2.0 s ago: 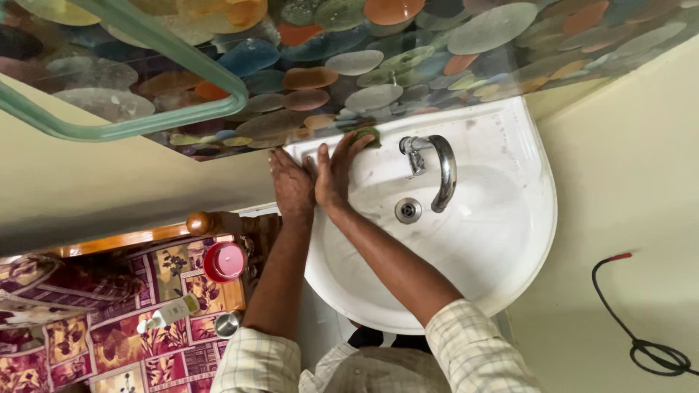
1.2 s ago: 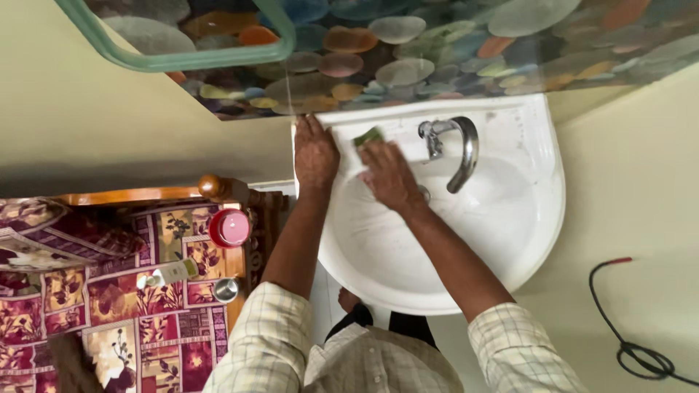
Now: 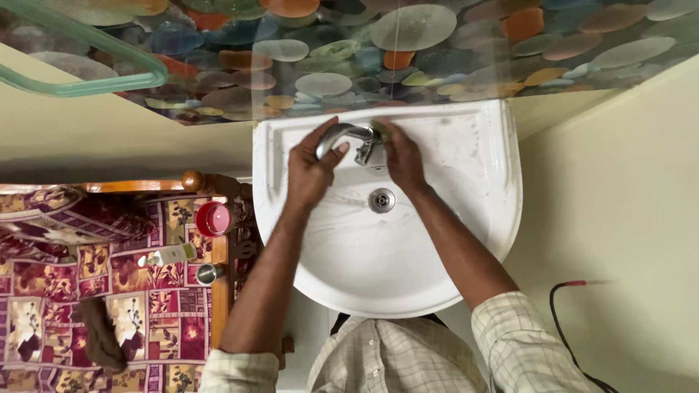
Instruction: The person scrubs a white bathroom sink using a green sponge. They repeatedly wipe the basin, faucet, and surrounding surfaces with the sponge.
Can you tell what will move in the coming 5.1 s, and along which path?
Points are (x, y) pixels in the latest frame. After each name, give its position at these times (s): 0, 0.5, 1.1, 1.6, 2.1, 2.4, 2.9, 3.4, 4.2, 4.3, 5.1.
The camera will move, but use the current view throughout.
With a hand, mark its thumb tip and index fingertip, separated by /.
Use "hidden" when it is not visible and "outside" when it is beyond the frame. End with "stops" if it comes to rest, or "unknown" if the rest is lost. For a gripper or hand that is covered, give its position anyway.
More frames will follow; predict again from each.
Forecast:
green sponge: (381, 130) (396, 128) (357, 127) (372, 135) (364, 120) (320, 135) (325, 153) (338, 131) (355, 104) (368, 107) (467, 133)
curved chrome faucet spout: (339, 131) (345, 116) (345, 128) (347, 131) (349, 131) (341, 144) (329, 165) (346, 137) (336, 139) (338, 141) (336, 155)
left hand: (345, 147)/(337, 121) (358, 120)/(338, 103) (353, 140)/(349, 110) (347, 145)/(347, 119) (331, 132)/(336, 118) (321, 143)/(331, 127) (308, 134)/(341, 132) (333, 141)/(346, 119) (329, 135)/(338, 114) (329, 137)/(344, 118) (317, 186)/(322, 133)
right hand: (385, 137)/(382, 121) (402, 129)/(397, 117) (344, 137)/(348, 108) (366, 165)/(370, 128) (376, 122)/(364, 116) (332, 153)/(327, 142) (332, 155)/(308, 137) (377, 104)/(362, 117) (367, 85)/(356, 110) (371, 107)/(363, 111) (422, 163)/(458, 135)

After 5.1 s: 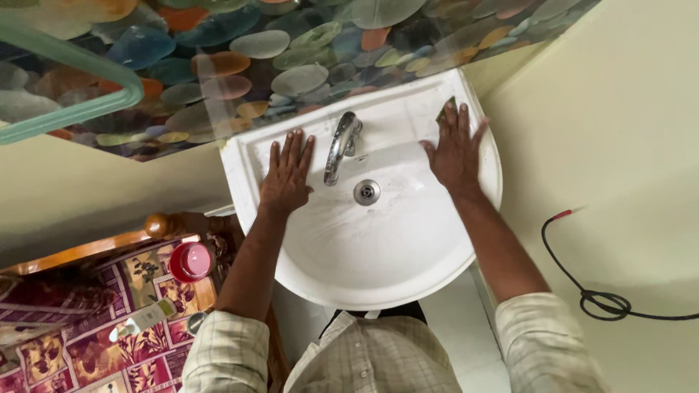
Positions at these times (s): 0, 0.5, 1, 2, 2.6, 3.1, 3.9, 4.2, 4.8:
left hand: (313, 190)/(310, 136) (317, 188)/(315, 137) (319, 185)/(315, 135) (321, 185)/(318, 132) stops
right hand: (410, 147)/(438, 113) (409, 152)/(430, 120) (409, 146)/(440, 111) (439, 92)/(447, 71) (387, 113)/(427, 90) (390, 129)/(428, 105) (313, 220)/(336, 188) (377, 253)/(374, 213) (311, 283)/(300, 245)

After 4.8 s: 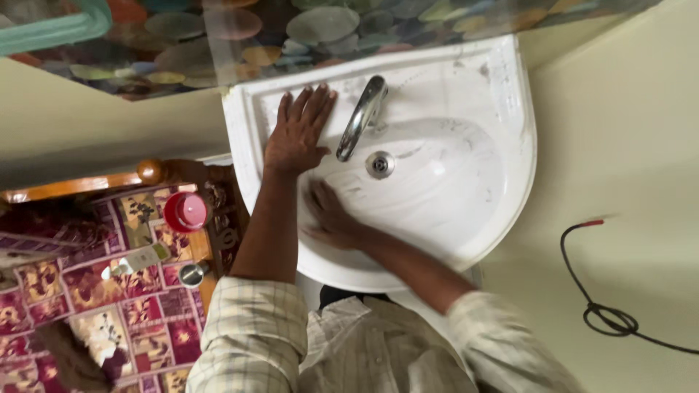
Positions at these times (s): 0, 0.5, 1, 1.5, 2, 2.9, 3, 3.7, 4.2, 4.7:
green sponge: hidden hidden hidden (500, 63) (484, 67) (455, 77) (422, 91) (510, 71) (508, 42) (519, 90)
right hand: (309, 259)/(299, 219) (319, 235)/(324, 199) (476, 178)/(456, 136) (506, 71)/(505, 62) (497, 67)/(484, 46) (416, 96)/(452, 68) (403, 120)/(426, 85) (493, 75)/(507, 64) (479, 50)/(520, 34) (475, 102)/(535, 85)

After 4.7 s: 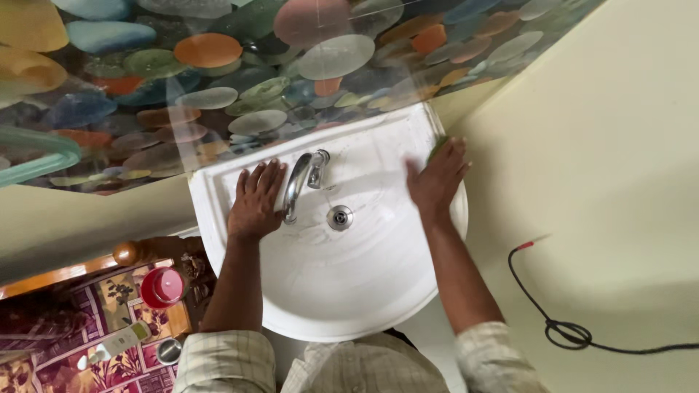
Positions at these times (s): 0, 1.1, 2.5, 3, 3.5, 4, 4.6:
green sponge: (440, 146) (355, 155) (373, 159) (303, 169) (386, 121) (301, 154) (196, 194)
curved chrome faucet spout: (296, 182) (296, 182) (296, 182) (304, 182) (320, 191) stops
left hand: (283, 217)/(282, 170) (283, 218)/(282, 170) (283, 203)/(269, 173) (309, 182)/(305, 167) (257, 234)/(220, 219) (234, 246)/(200, 235) (254, 249)/(195, 233)
right hand: (406, 159)/(452, 141) (338, 197)/(351, 157) (368, 189)/(368, 162) (319, 160)/(296, 162) (393, 108)/(393, 100) (211, 262)/(194, 240) (202, 226)/(191, 201)

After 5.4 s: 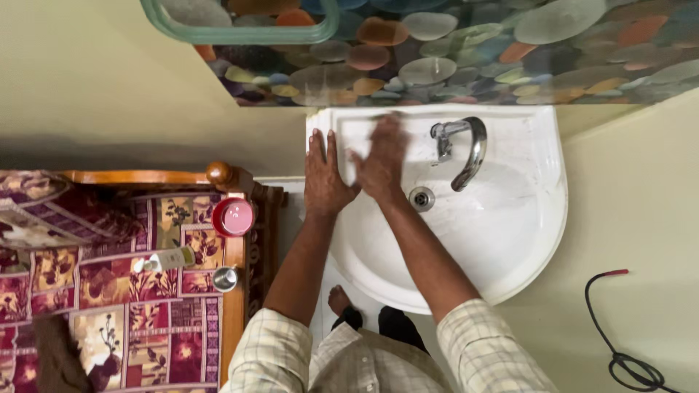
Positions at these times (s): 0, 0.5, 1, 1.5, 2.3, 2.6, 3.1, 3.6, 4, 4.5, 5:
green sponge: hidden hidden (399, 151) (383, 187) (362, 237) (357, 224) (348, 202) hidden hidden hidden hidden
left hand: (358, 183)/(327, 133) (362, 186)/(334, 132) (365, 180)/(325, 130) (366, 176)/(326, 128) (346, 157)/(331, 122) (345, 155)/(330, 122) (344, 156)/(330, 125) (343, 160)/(328, 127) (341, 155)/(326, 127) stops
right hand: (358, 146)/(391, 118) (428, 89)/(468, 95) (383, 174)/(391, 146) (442, 161)/(474, 146) (356, 259)/(356, 229) (377, 250)/(374, 220) (342, 232)/(351, 202) (428, 233)/(450, 197) (357, 240)/(362, 207) (432, 268)/(449, 232) (480, 265)/(485, 226)

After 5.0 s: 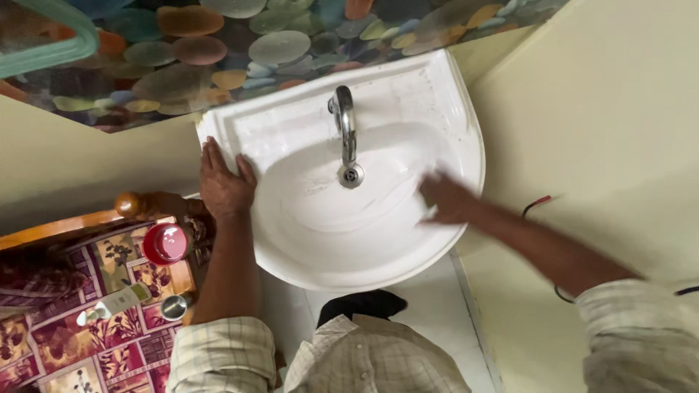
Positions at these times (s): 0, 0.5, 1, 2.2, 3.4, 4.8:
green sponge: hidden (446, 137) hidden (362, 112) (399, 152) (280, 179)
right hand: (418, 226)/(417, 186) (438, 156)/(460, 126) (399, 91)/(423, 63) (338, 159)/(361, 113) (389, 193)/(394, 153) (253, 215)/(276, 181)

